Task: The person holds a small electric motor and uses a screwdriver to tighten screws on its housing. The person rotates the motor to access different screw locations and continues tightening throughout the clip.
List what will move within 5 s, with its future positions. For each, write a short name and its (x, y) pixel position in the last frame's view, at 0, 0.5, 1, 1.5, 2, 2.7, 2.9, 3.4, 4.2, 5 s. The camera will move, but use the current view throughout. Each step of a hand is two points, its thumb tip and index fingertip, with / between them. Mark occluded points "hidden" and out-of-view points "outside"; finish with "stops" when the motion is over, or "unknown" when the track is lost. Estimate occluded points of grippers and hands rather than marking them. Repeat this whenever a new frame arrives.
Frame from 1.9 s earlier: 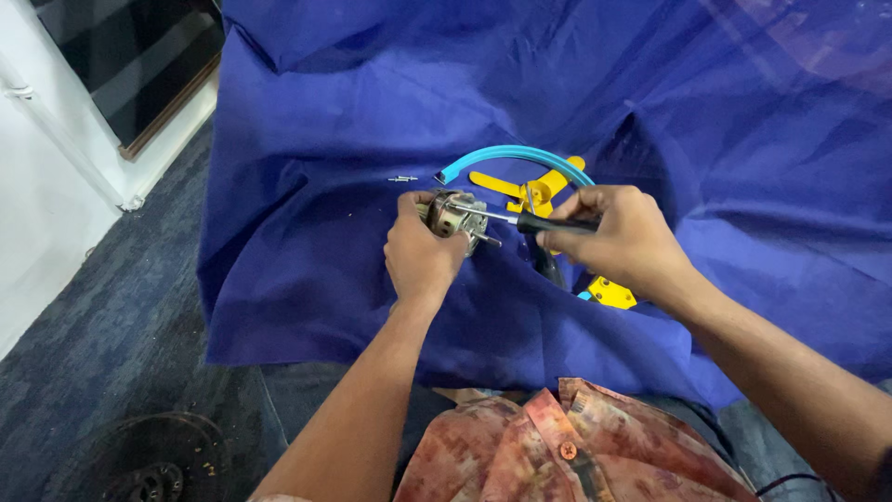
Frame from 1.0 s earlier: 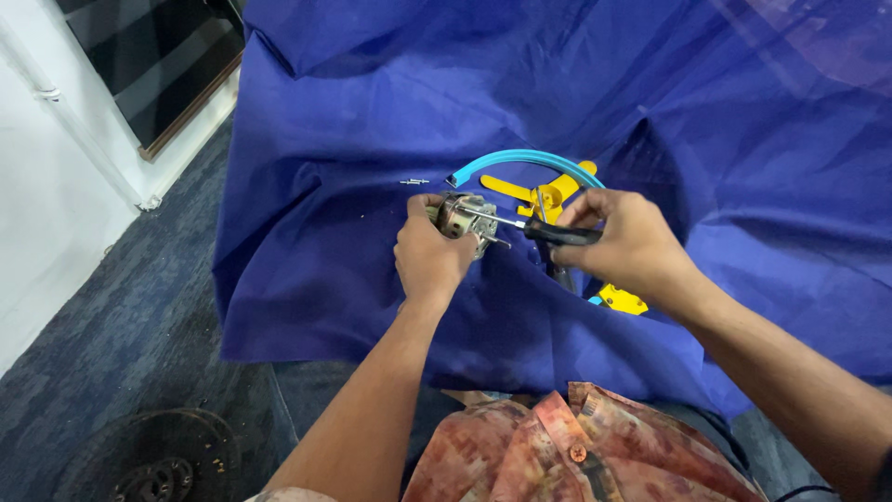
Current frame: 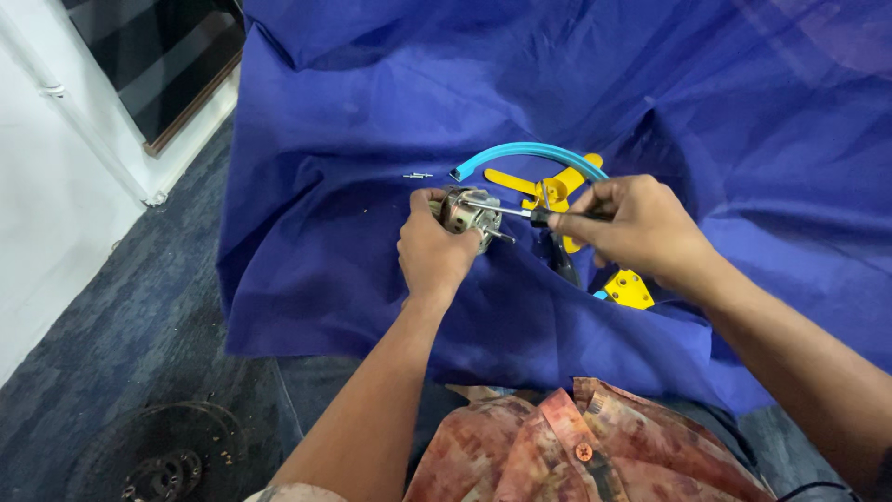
black-handled screwdriver: (546, 218) (543, 223) (545, 223) (544, 230) (541, 234) (545, 243) stops
right hand: (562, 229)/(573, 230) (558, 235)/(563, 240) (560, 223)/(556, 225) (556, 246)/(560, 226) (546, 248)/(552, 236) (548, 234)/(546, 256) (544, 259)/(558, 258) (561, 245)/(557, 257) (549, 250)/(554, 248) (547, 255)/(548, 256)

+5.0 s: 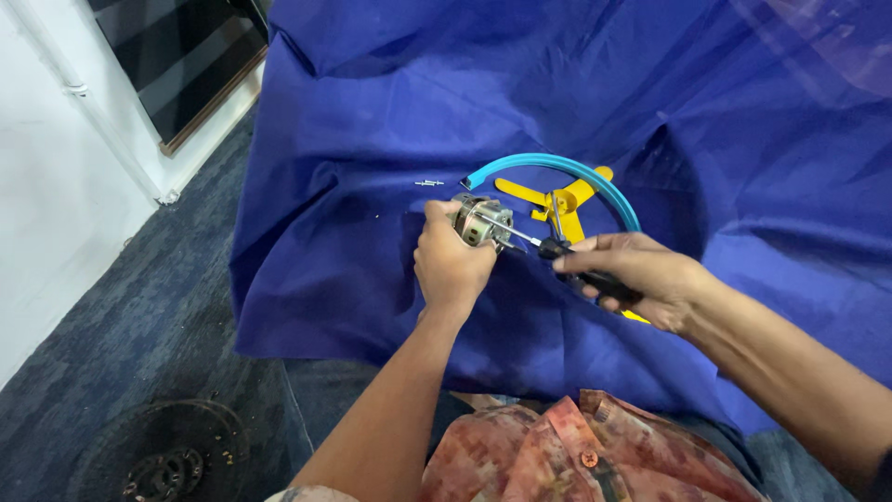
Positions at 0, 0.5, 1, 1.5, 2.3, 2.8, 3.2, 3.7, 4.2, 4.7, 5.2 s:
black-handled screwdriver: (559, 252) (558, 255) (553, 253) (554, 251) (566, 239) (565, 230) (562, 233) (565, 224) (563, 213) (543, 207) (540, 199)
right hand: (557, 264)/(558, 266) (572, 238)/(556, 275) (563, 245)/(539, 263) (574, 230)/(555, 274) (587, 247)/(563, 237) (575, 248)/(574, 226) (579, 231)/(580, 222) (580, 233)/(595, 193) (574, 225)/(588, 180) (565, 199)/(567, 168) (556, 189)/(559, 157)

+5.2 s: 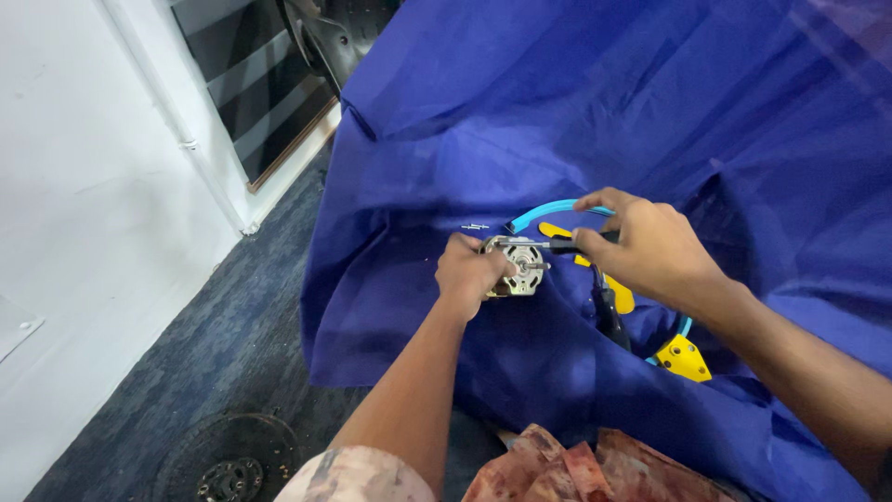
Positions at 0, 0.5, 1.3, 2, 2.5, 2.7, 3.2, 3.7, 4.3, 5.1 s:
right hand: (579, 238)/(586, 208) (579, 232)/(584, 210) (565, 245)/(589, 203) (591, 224)/(593, 216) (580, 223)/(578, 212) (574, 253)/(570, 198) (579, 257)/(581, 208) (574, 252)/(572, 204) (579, 263)/(570, 215) (583, 234)/(595, 222)

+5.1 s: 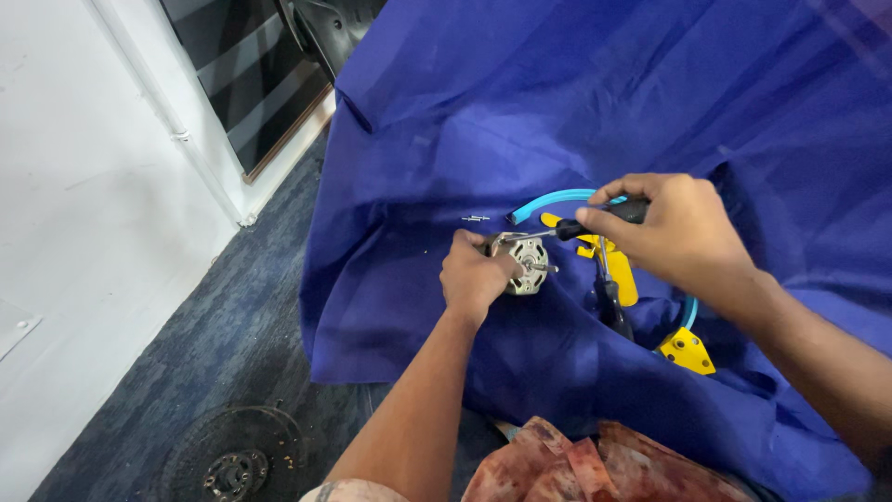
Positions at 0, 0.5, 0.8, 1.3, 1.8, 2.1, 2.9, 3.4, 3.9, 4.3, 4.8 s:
right hand: (592, 223)/(603, 210) (596, 214)/(614, 209) (599, 231)/(609, 190) (582, 224)/(613, 194) (595, 220)/(615, 174) (598, 198)/(624, 204) (603, 192)/(630, 196) (597, 215)/(619, 210) (574, 227)/(604, 168) (590, 232)/(622, 200) (582, 244)/(600, 220)

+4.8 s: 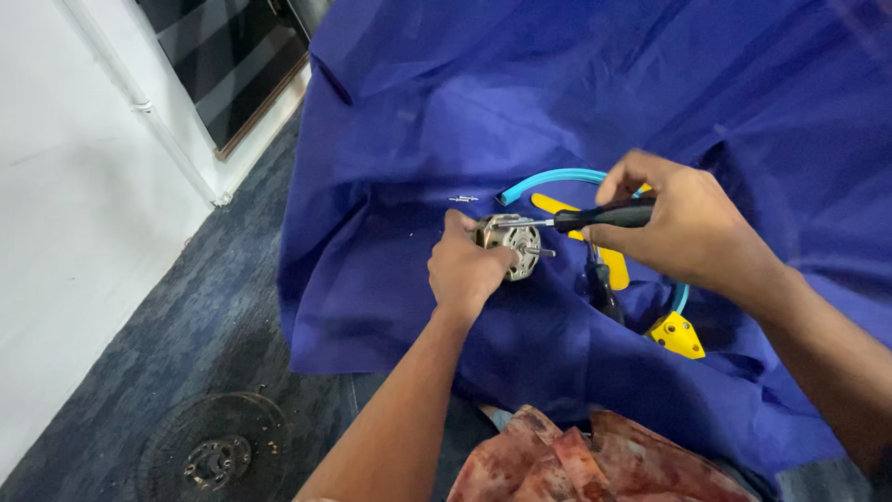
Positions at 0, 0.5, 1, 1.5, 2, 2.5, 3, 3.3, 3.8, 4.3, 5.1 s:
black-handled screwdriver: (574, 219) (578, 227) (579, 226) (581, 236) (581, 237) (579, 245) (580, 243) stops
right hand: (578, 226)/(597, 200) (605, 243)/(610, 218) (602, 237)/(613, 225) (603, 225)/(609, 231) (592, 225)/(601, 226) (580, 260)/(601, 233) (584, 269)/(606, 218) (594, 234)/(605, 235) (590, 260)/(602, 231) (609, 223)/(628, 273) (601, 232)/(620, 195)

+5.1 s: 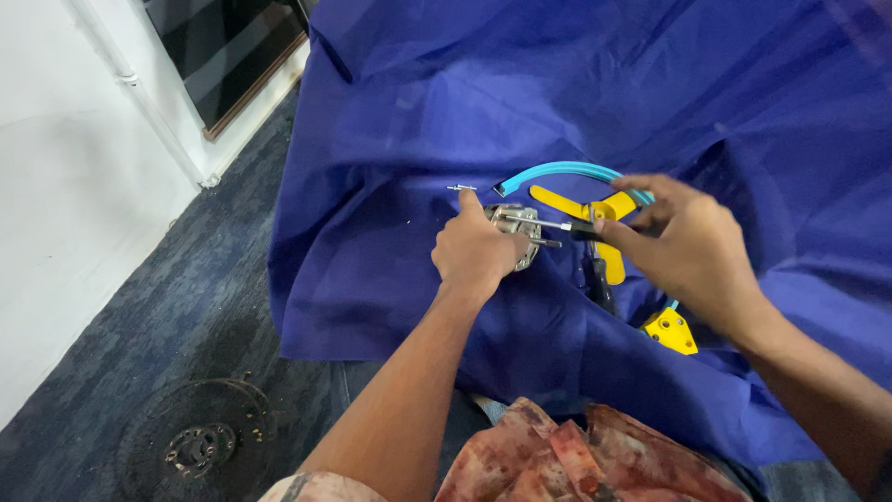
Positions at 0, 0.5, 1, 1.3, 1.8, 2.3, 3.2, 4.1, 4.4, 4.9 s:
black-handled screwdriver: (585, 230) (579, 226) (581, 216) (580, 193) (577, 195) (569, 209) (570, 201) (571, 208) (562, 218) (571, 216)
right hand: (606, 226)/(626, 189) (612, 207)/(609, 194) (628, 172)/(633, 183) (609, 175)/(659, 127) (626, 164)/(625, 172) (604, 185)/(612, 194) (584, 212)/(598, 175) (606, 194)/(625, 149) (592, 189)/(594, 211) (584, 221)/(591, 196)

